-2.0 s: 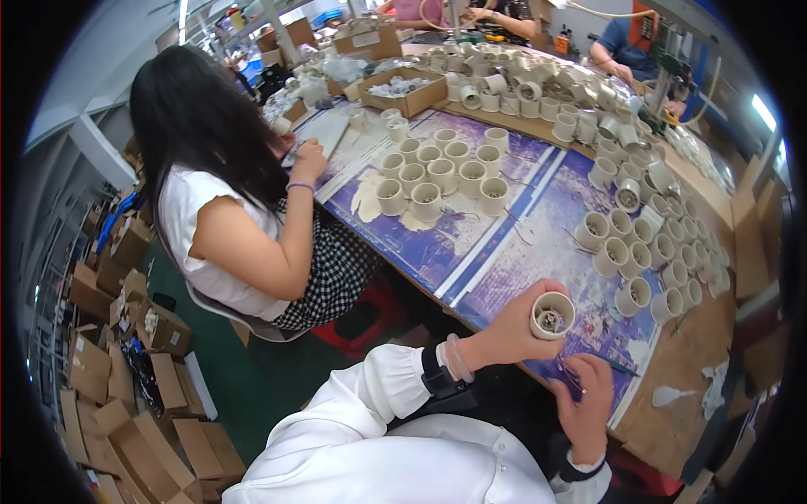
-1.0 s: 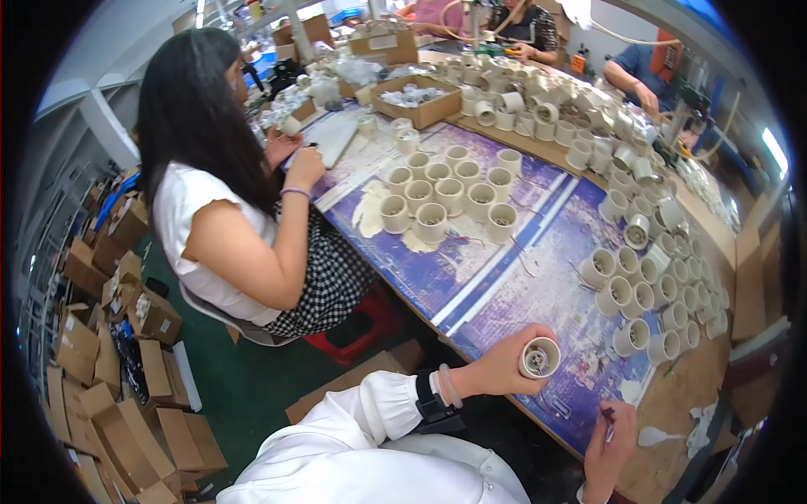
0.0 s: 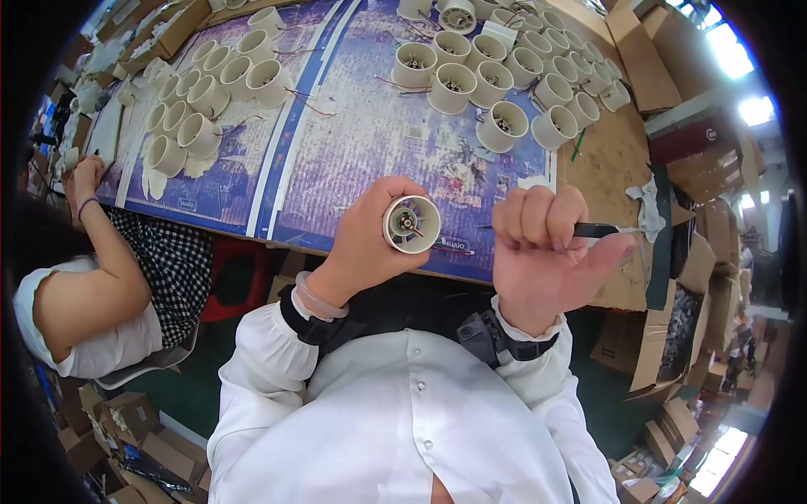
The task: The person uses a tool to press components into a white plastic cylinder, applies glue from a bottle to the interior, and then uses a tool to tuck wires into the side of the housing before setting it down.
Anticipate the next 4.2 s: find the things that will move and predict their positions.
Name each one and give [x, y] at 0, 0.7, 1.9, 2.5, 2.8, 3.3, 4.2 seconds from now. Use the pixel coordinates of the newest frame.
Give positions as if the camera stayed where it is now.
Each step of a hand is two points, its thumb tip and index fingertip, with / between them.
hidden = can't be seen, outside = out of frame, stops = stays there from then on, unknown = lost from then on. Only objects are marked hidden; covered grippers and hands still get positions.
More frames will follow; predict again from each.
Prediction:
dark tweezers: [574, 229] [473, 223] [473, 226] [475, 227] [476, 228] [478, 229] [486, 230]
right hand: [630, 235]/[552, 239] [567, 186]/[505, 229] [542, 180]/[498, 235] [517, 180]/[486, 239] [528, 172]/[494, 234] [543, 178]/[503, 237] [552, 177]/[511, 235]

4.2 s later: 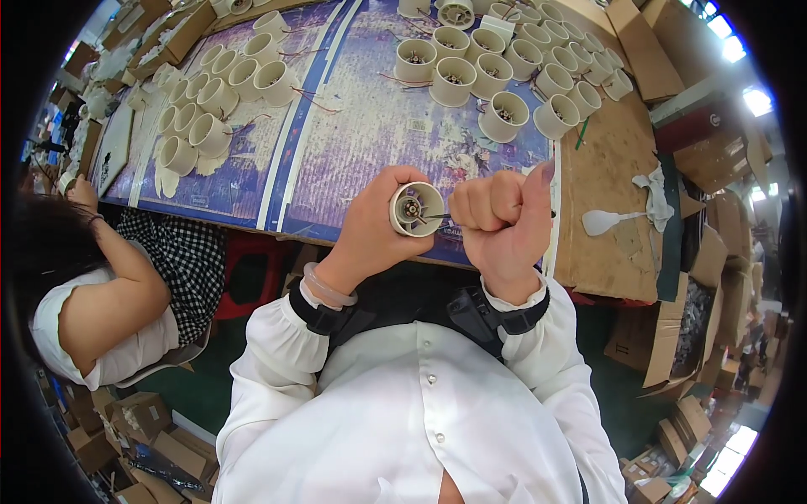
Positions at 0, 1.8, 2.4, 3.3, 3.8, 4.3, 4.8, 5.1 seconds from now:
white plastic cylinder housing with motor and wires: [416, 209] [416, 213] [416, 213] [403, 199] [365, 177] stops
white plastic cylinder housing with motor and wires: [503, 116] [503, 116] [503, 116] [503, 116] [501, 118] [477, 179] [452, 188] [445, 179]
dark tweezers: [485, 215] [475, 225] [476, 224] [570, 185] [540, 189] [516, 193] [555, 207] [507, 250]
left hand: [429, 230]/[419, 182] [429, 232]/[420, 187] [429, 232]/[420, 187] [425, 221]/[410, 177] [380, 195]/[356, 151] [451, 219]/[455, 170] [444, 198]/[443, 149] [442, 193]/[436, 133]
right hand: [549, 161]/[512, 221] [518, 179]/[488, 238] [528, 181]/[493, 235] [646, 162]/[586, 206] [494, 124]/[528, 112] [519, 162]/[486, 162] [512, 172]/[502, 150] [472, 199]/[478, 180]

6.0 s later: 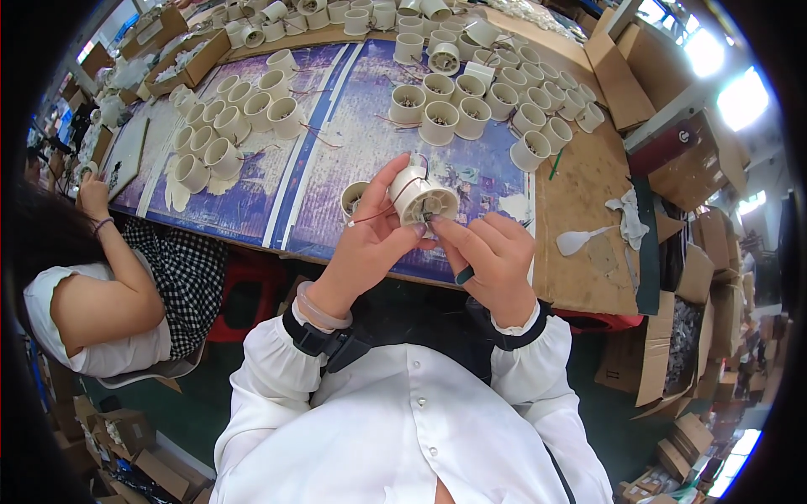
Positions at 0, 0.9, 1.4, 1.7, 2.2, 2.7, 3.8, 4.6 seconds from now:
white plastic cylinder housing with motor and wires: [424, 200] [436, 223] [427, 222] [421, 222] [416, 244] [422, 254] [427, 261] [433, 267]
dark tweezers: [469, 271] [489, 213] [493, 221] [497, 229] [498, 265] [487, 269] [555, 263] [486, 259]
left hand: [417, 231]/[409, 157] [427, 253]/[431, 184] [439, 248]/[427, 182] [433, 252]/[422, 185] [418, 252]/[412, 242] [416, 260]/[418, 268] [414, 268]/[428, 239] [422, 273]/[434, 239]
right hand: [451, 238]/[443, 222] [445, 189]/[453, 192] [452, 196]/[455, 198] [451, 204]/[457, 203] [455, 253]/[453, 241] [448, 259]/[449, 250] [601, 240]/[574, 262] [540, 217]/[495, 253]

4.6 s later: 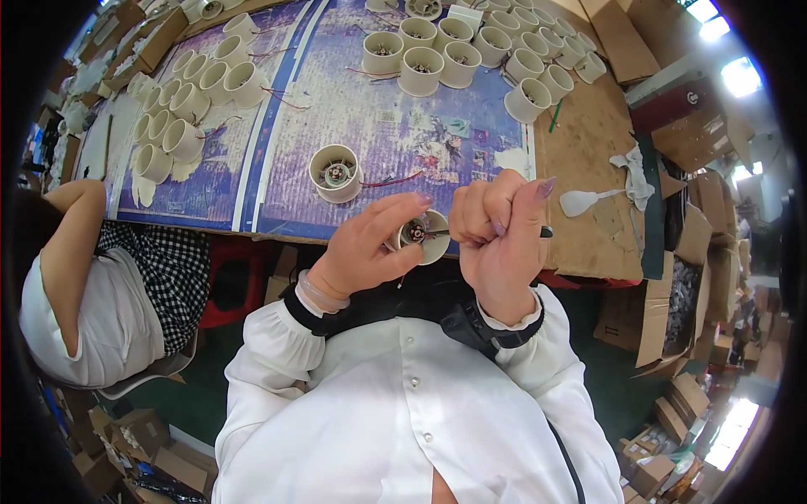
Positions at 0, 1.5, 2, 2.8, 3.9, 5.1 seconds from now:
white plastic cylinder housing with motor and wires: [422, 237] [420, 232] [420, 231] [414, 227] [404, 221] [407, 180]
dark tweezers: [485, 232] [486, 237] [487, 237] [473, 245] [482, 260] [483, 219]
left hand: [410, 243]/[421, 205] [412, 241]/[422, 226] [411, 241]/[422, 224] [413, 238]/[422, 227] [397, 231]/[403, 226] [377, 175]/[401, 159]
right hand: [551, 181]/[496, 223] [549, 195]/[496, 231] [544, 196]/[493, 233] [512, 214]/[469, 244] [447, 232]/[445, 221] [447, 203]/[447, 193]

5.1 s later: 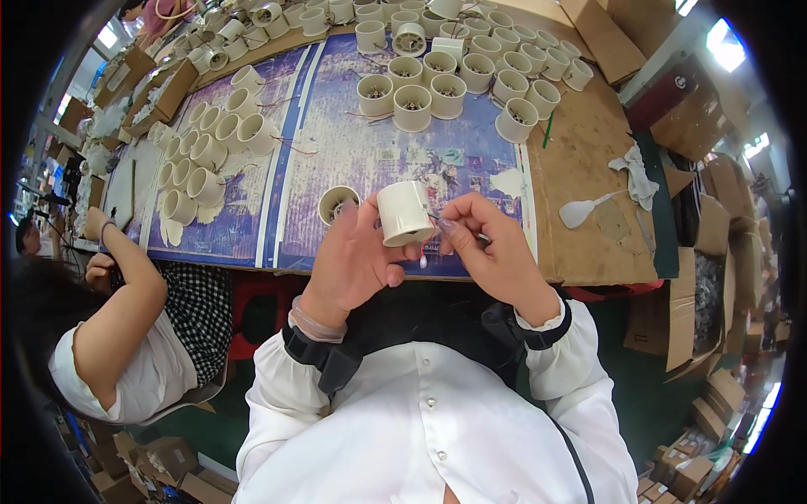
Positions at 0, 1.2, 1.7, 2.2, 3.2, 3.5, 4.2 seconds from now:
white plastic cylinder housing with motor and wires: [407, 212] [423, 249] [405, 232] [409, 231] [430, 249] stops
dark tweezers: [480, 241] [488, 276] [488, 286] [484, 297] [477, 241] [479, 239] [492, 225]
left hand: [378, 209]/[401, 193] [443, 288]/[410, 256] [431, 254]/[402, 206] [440, 249]/[413, 198] [441, 265]/[434, 224] stops
right hand: [446, 229]/[445, 219] [457, 255]/[455, 248] [465, 258]/[460, 249] [460, 270]/[458, 263] [534, 179]/[499, 245] [531, 181]/[494, 244] [556, 160]/[518, 218]

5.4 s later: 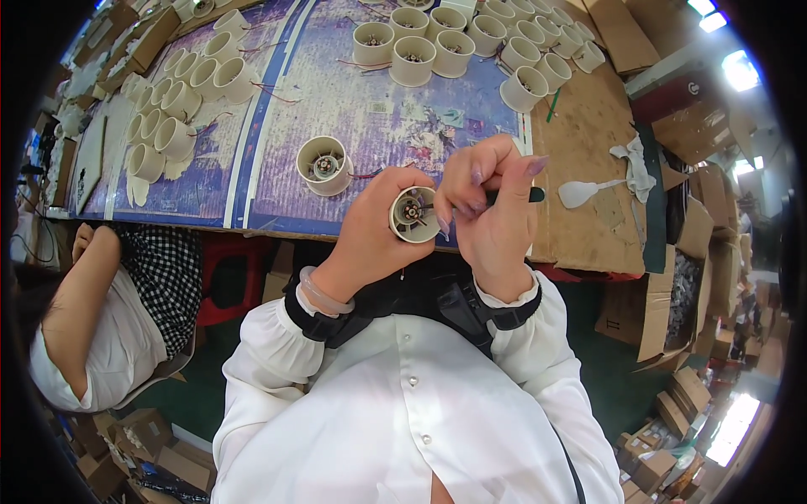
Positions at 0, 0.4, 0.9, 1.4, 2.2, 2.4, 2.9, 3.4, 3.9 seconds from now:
white plastic cylinder housing with motor and wires: [416, 214] [417, 214] [418, 212] [422, 213] [418, 215] [417, 216] [418, 213] [400, 202] [399, 185]
dark tweezers: [489, 199] [493, 214] [488, 213] [474, 222] [495, 214] [489, 216] [497, 227] [474, 278] [484, 269]
right hand: [560, 153]/[480, 175] [553, 175]/[483, 217] [551, 167]/[480, 220] [520, 185]/[457, 230] [548, 166]/[485, 219] [538, 165]/[476, 220] [541, 194]/[480, 235] [452, 247]/[460, 243] [450, 243]/[466, 244]

